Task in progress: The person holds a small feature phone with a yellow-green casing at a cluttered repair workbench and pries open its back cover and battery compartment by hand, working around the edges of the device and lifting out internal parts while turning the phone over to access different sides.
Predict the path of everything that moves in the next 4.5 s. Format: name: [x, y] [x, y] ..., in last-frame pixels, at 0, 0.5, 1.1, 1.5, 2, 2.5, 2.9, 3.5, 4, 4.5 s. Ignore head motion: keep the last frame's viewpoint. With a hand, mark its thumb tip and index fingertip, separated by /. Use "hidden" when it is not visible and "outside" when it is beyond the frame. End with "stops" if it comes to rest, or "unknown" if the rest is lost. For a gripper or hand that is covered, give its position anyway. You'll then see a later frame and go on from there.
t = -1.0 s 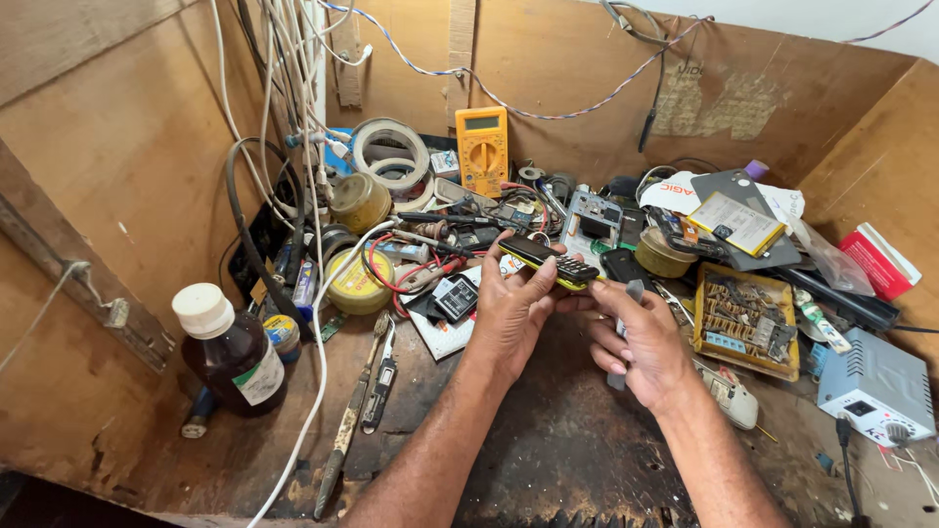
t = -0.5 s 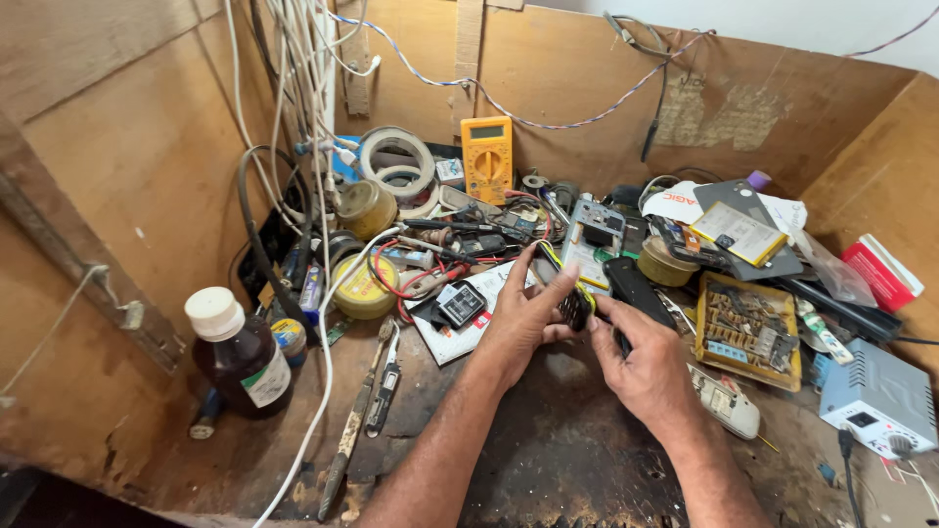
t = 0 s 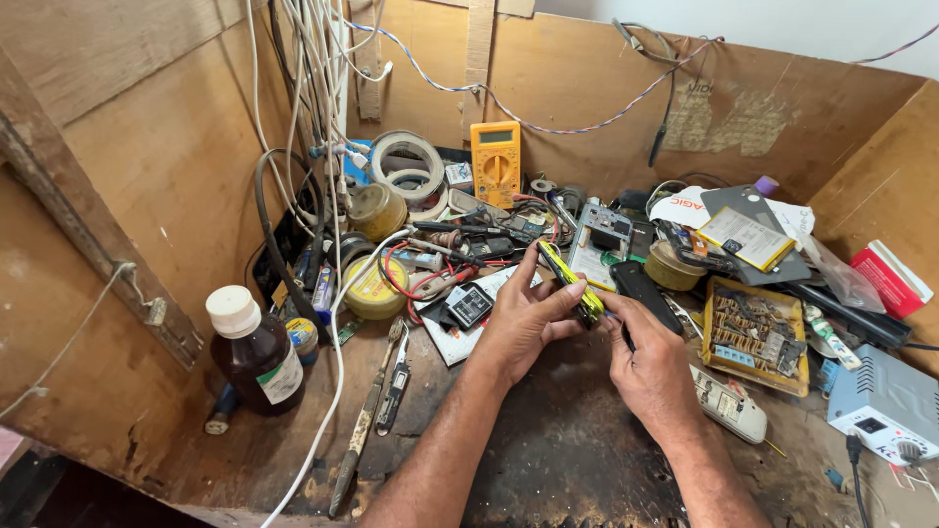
flat metal pry tool: [625, 334] hidden hidden hidden hidden [612, 289] hidden hidden hidden hidden
left hand: [575, 290]/[537, 244] [596, 298]/[557, 232] [590, 307]/[554, 224] [593, 305]/[552, 229] [595, 308]/[551, 233] [589, 307]/[555, 234] [590, 307]/[550, 230] [590, 310]/[550, 232] [589, 312]/[560, 230] [587, 308]/[544, 234]
right hand: [607, 322]/[600, 290] [677, 264]/[617, 279] [607, 264]/[595, 264] [591, 251]/[590, 249] [588, 254]/[588, 250] [589, 254]/[587, 254] [583, 248]/[582, 243] [585, 251]/[581, 252] [588, 255]/[588, 257] [587, 259]/[583, 249]

